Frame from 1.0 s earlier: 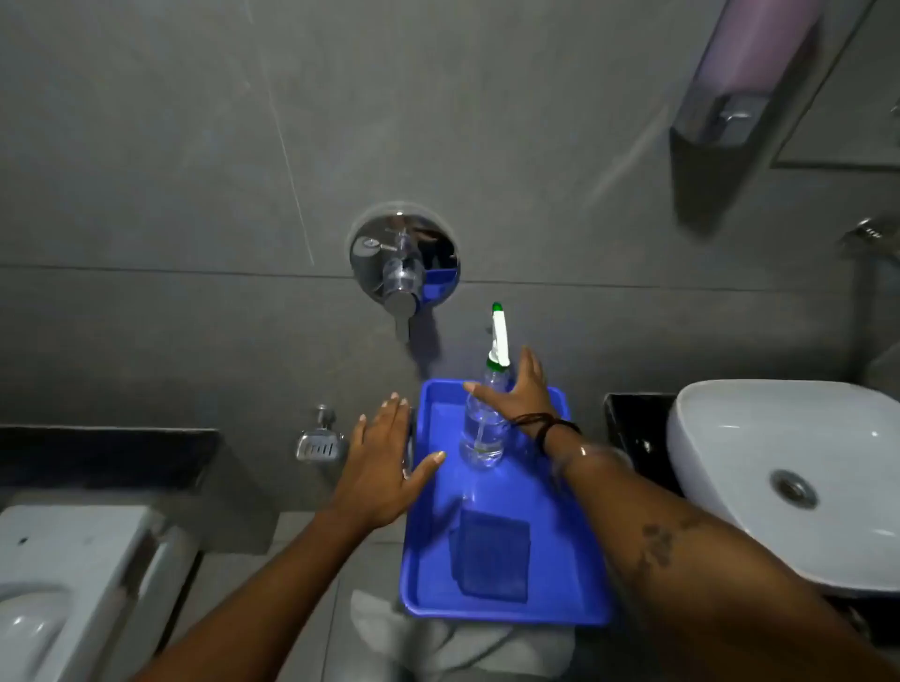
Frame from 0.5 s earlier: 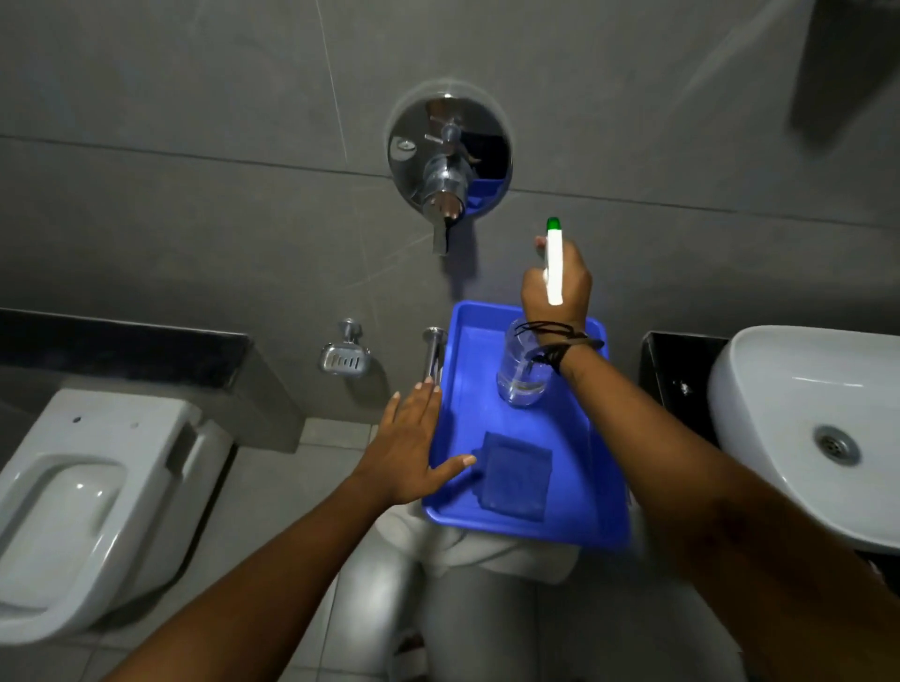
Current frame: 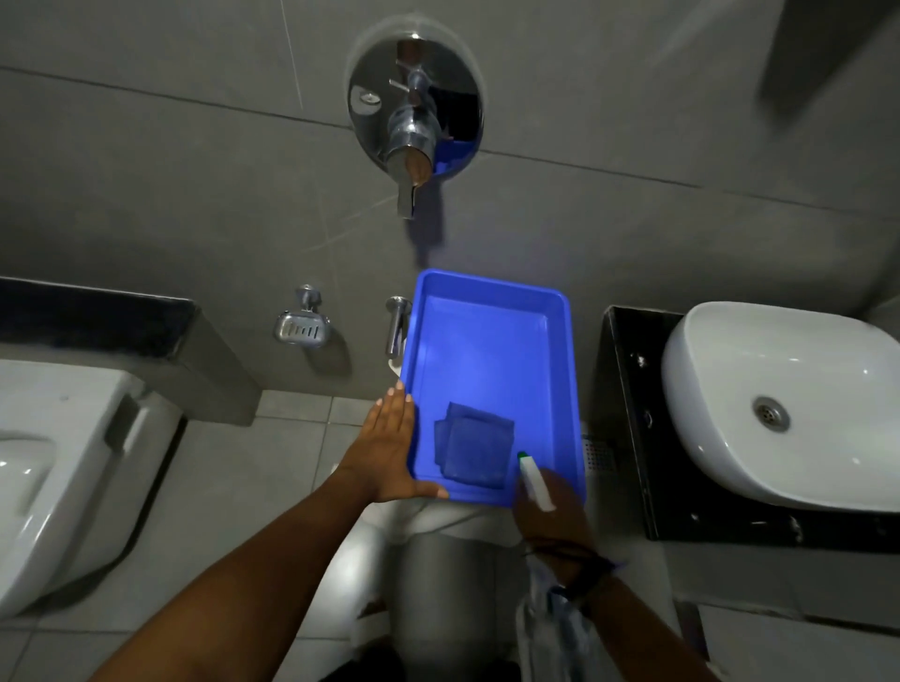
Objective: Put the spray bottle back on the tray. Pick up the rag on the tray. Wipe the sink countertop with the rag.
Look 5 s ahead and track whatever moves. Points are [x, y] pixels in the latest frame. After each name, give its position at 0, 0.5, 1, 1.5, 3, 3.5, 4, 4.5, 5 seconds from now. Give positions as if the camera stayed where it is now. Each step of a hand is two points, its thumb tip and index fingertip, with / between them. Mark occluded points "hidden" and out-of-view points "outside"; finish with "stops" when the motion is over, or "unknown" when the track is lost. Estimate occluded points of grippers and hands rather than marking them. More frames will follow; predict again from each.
clear spray bottle with white and green trigger: [553, 605] [541, 614] [543, 613] [558, 581] [493, 308] stops
folded blue rag: [475, 444] [475, 444] [475, 444] [475, 444] [473, 441] [541, 412] [654, 491] [706, 512] [684, 488]
left hand: [448, 491]/[409, 393] [453, 493]/[408, 394] [453, 494]/[409, 393] [453, 495]/[407, 393] [461, 445]/[443, 446] [529, 398]/[544, 405] [643, 477]/[630, 468] [732, 581]/[707, 505] [715, 565]/[681, 475]
right hand: [520, 485]/[520, 476] [493, 493]/[504, 498] [495, 486]/[500, 502] [539, 441]/[533, 423] [476, 444]/[491, 448] [549, 417]/[545, 407] [705, 473]/[715, 491] [858, 426]/[847, 446] [819, 430]/[826, 425]

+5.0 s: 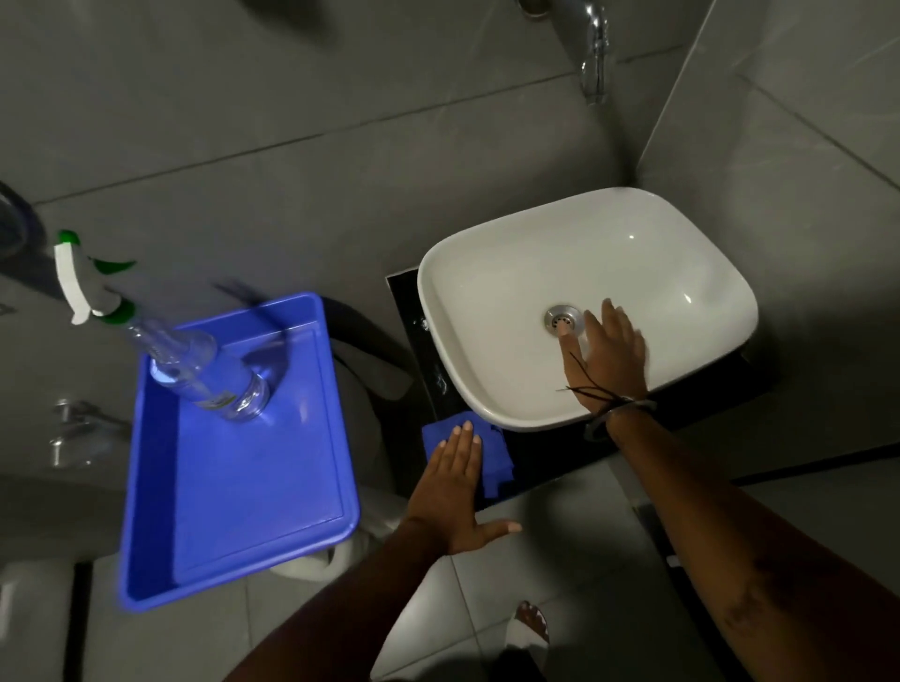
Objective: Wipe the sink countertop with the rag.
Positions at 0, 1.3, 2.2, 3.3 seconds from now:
folded blue rag: [468, 453] [473, 448] [528, 469] [503, 489]
left hand: [516, 522]/[476, 435] [463, 472]/[481, 470] [539, 378]/[487, 316] [533, 395]/[478, 332]
right hand: [566, 335]/[584, 322] [561, 329]/[585, 328] [474, 511]/[499, 459] [473, 571]/[471, 495]

